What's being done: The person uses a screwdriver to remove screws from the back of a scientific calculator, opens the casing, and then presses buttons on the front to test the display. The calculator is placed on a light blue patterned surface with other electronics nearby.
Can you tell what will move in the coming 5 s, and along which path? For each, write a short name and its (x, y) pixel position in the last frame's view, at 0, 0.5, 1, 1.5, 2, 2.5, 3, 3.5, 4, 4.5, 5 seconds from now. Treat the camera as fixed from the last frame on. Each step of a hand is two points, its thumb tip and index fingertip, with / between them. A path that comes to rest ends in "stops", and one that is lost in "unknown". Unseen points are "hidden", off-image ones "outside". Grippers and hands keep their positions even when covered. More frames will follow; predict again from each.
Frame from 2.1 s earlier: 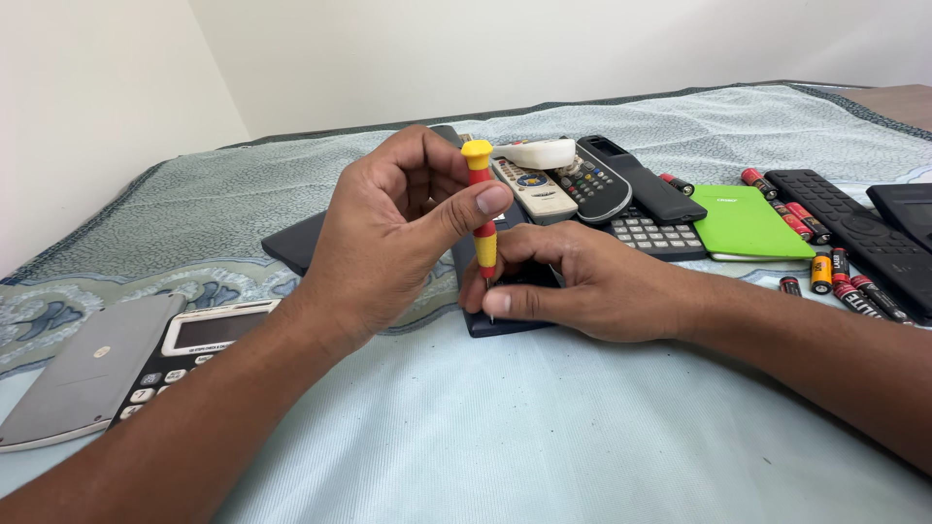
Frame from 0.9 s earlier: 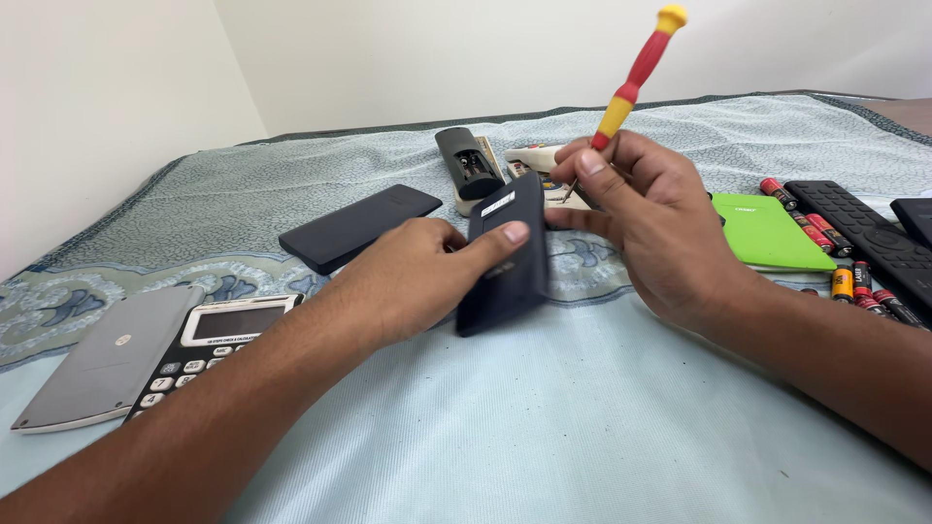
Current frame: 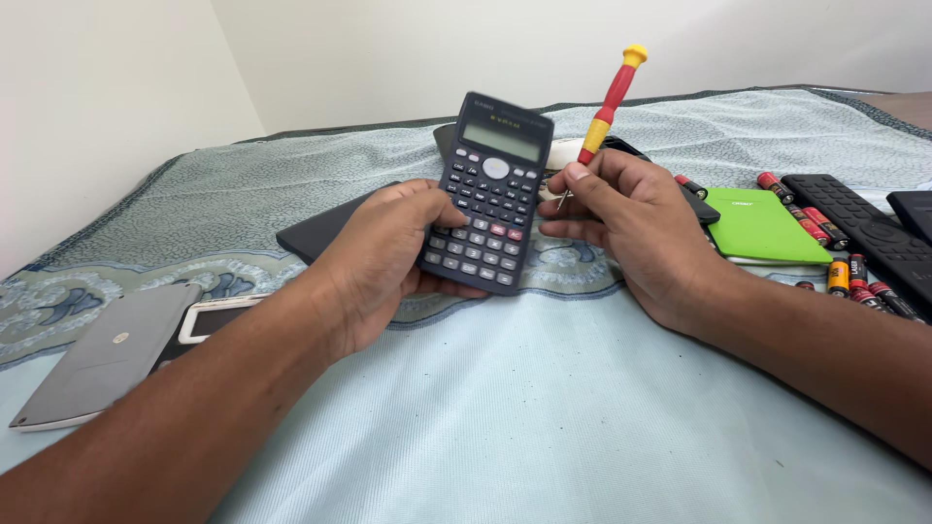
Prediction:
red and yellow screwdriver: (603, 119) (576, 134) (549, 130) (529, 138) (513, 168) (507, 181) hidden hidden hidden (485, 247) hidden
dark blue scientific calculator: (486, 195) (539, 204) (509, 249) (510, 257) (559, 233) (562, 251) (540, 260) (539, 239) (540, 237) (550, 251) (554, 220)
left hand: (457, 209)/(470, 217) (498, 167)/(512, 180) (443, 162)/(467, 207) (439, 171)/(462, 219) (467, 157)/(463, 190) (495, 225)/(498, 204) (482, 221)/(471, 206) (511, 216)/(504, 208) (500, 242)/(496, 196) (459, 206)/(481, 190) (526, 247)/(512, 244)
right hand: (575, 164)/(556, 186) (564, 177)/(543, 199) (548, 187)/(533, 205) (540, 193)/(528, 214) (545, 195)/(541, 209) (545, 195)/(528, 216) (519, 243)/(521, 211) (518, 232)/(527, 207) (525, 226)/(530, 201) (545, 206)/(530, 232) (570, 177)/(562, 201)

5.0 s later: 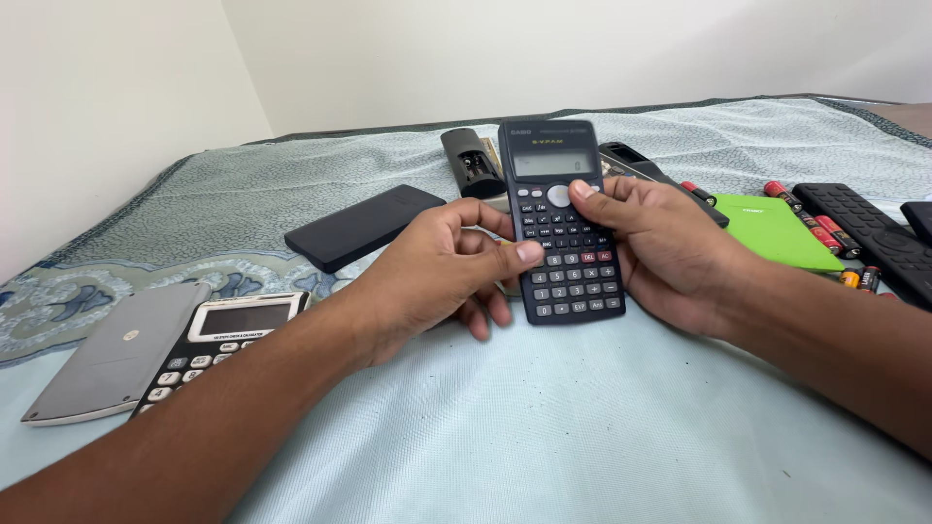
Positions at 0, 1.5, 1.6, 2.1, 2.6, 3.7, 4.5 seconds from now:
dark blue scientific calculator: (562, 223) (538, 234) stops
left hand: (534, 249)/(519, 246) (497, 203)/(504, 209) (495, 202)/(503, 209) (491, 205)/(497, 211) (521, 239)/(488, 190) (494, 205)/(499, 205) (485, 214)/(499, 199)
right hand: (578, 180)/(569, 204) (567, 198)/(548, 198) (565, 208)/(547, 195) (560, 221)/(538, 201) (556, 230)/(546, 194) (557, 232)/(544, 187) (589, 225)/(537, 181)

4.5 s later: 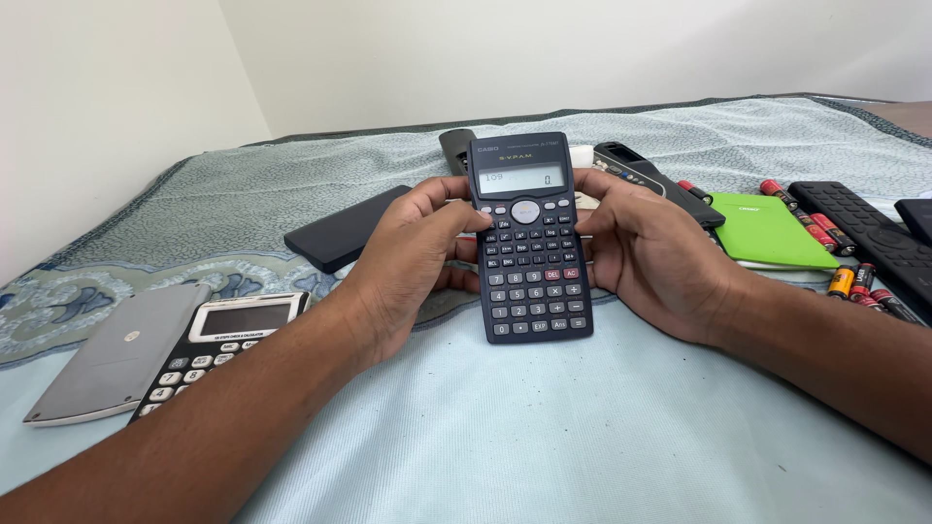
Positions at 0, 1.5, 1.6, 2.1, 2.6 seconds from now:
left hand: (482, 215)/(496, 200) (496, 236)/(488, 189) (496, 235)/(486, 189) (495, 233)/(487, 189) (534, 298)/(482, 184)
right hand: (585, 225)/(533, 181) (561, 279)/(547, 167) (580, 275)/(551, 173) (574, 272)/(555, 169) (578, 259)/(554, 153)

